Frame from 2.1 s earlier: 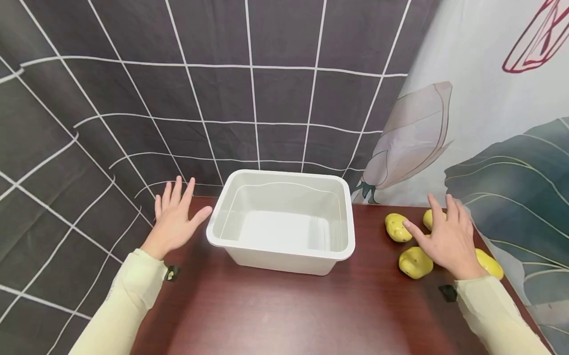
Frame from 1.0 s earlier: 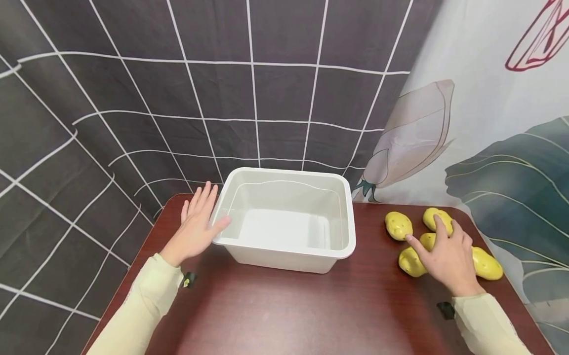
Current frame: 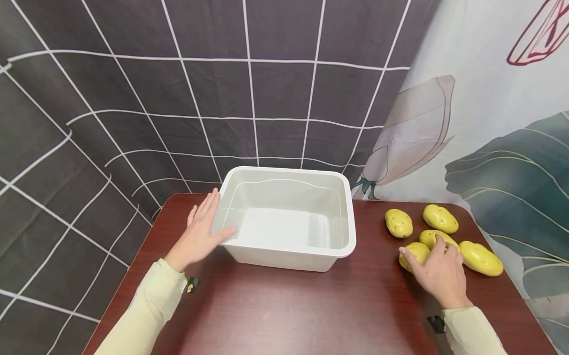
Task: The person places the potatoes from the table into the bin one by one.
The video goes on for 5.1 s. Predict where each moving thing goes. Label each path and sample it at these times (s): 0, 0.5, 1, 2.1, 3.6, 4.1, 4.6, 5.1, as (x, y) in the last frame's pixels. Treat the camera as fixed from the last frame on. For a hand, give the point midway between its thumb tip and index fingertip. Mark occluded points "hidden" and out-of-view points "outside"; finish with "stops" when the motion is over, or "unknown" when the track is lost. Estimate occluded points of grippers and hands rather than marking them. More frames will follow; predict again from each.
yellow potato: (414, 256) (415, 256) (415, 255) (416, 255) (416, 249) (416, 248) (414, 246) (413, 243)
right hand: (427, 244) (425, 252) (421, 256) (424, 256) (423, 248) (424, 247) (422, 243) (421, 242)

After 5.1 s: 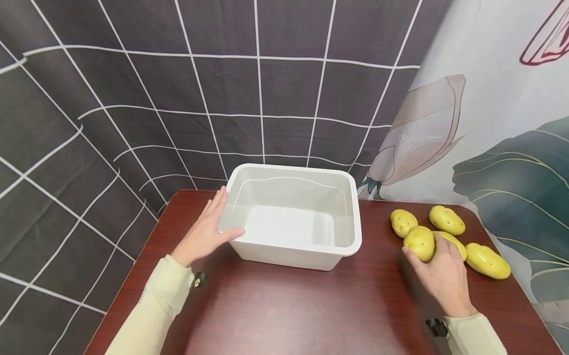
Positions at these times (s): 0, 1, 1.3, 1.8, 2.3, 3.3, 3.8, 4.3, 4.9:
yellow potato: (419, 244) (417, 237) (418, 234) (417, 230) (414, 225) (409, 219) (405, 216) (400, 213) (393, 210)
right hand: (427, 242) (425, 234) (426, 232) (424, 228) (421, 224) (415, 218) (411, 215) (405, 211) (399, 209)

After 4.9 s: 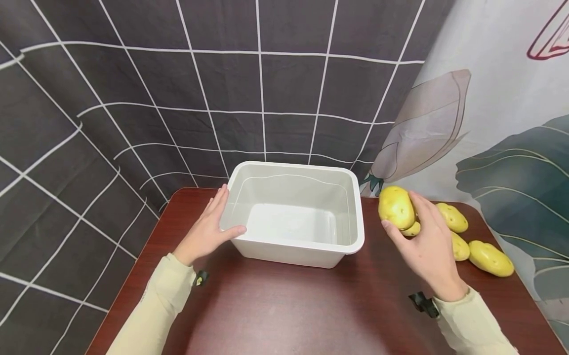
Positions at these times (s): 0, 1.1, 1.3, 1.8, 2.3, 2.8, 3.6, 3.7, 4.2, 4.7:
yellow potato: (397, 208) (378, 209) (375, 209) (367, 209) (359, 210) (354, 211) (346, 213) (346, 213) (343, 215) (339, 216)
right hand: (403, 207) (383, 208) (379, 208) (371, 209) (362, 210) (358, 211) (349, 213) (350, 214) (346, 215) (341, 218)

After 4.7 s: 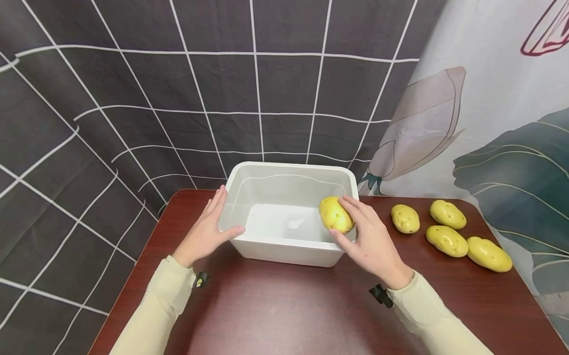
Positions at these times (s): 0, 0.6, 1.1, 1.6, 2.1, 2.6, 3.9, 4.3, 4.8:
yellow potato: (336, 215) (334, 218) (334, 222) (318, 218) stops
right hand: (339, 216) (335, 219) (335, 221) (344, 217) (359, 215) (375, 215) (400, 209) (405, 210) (408, 209)

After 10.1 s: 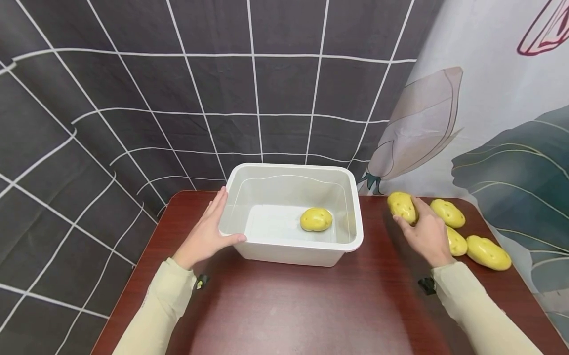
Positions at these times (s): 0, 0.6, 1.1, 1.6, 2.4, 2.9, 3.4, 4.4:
yellow potato: (402, 207) (403, 205) (404, 205) (403, 203) (401, 202) (400, 202) (398, 203) (384, 204)
right hand: (410, 206) (412, 204) (413, 204) (413, 202) (409, 202) (408, 203) (406, 205) (391, 208)

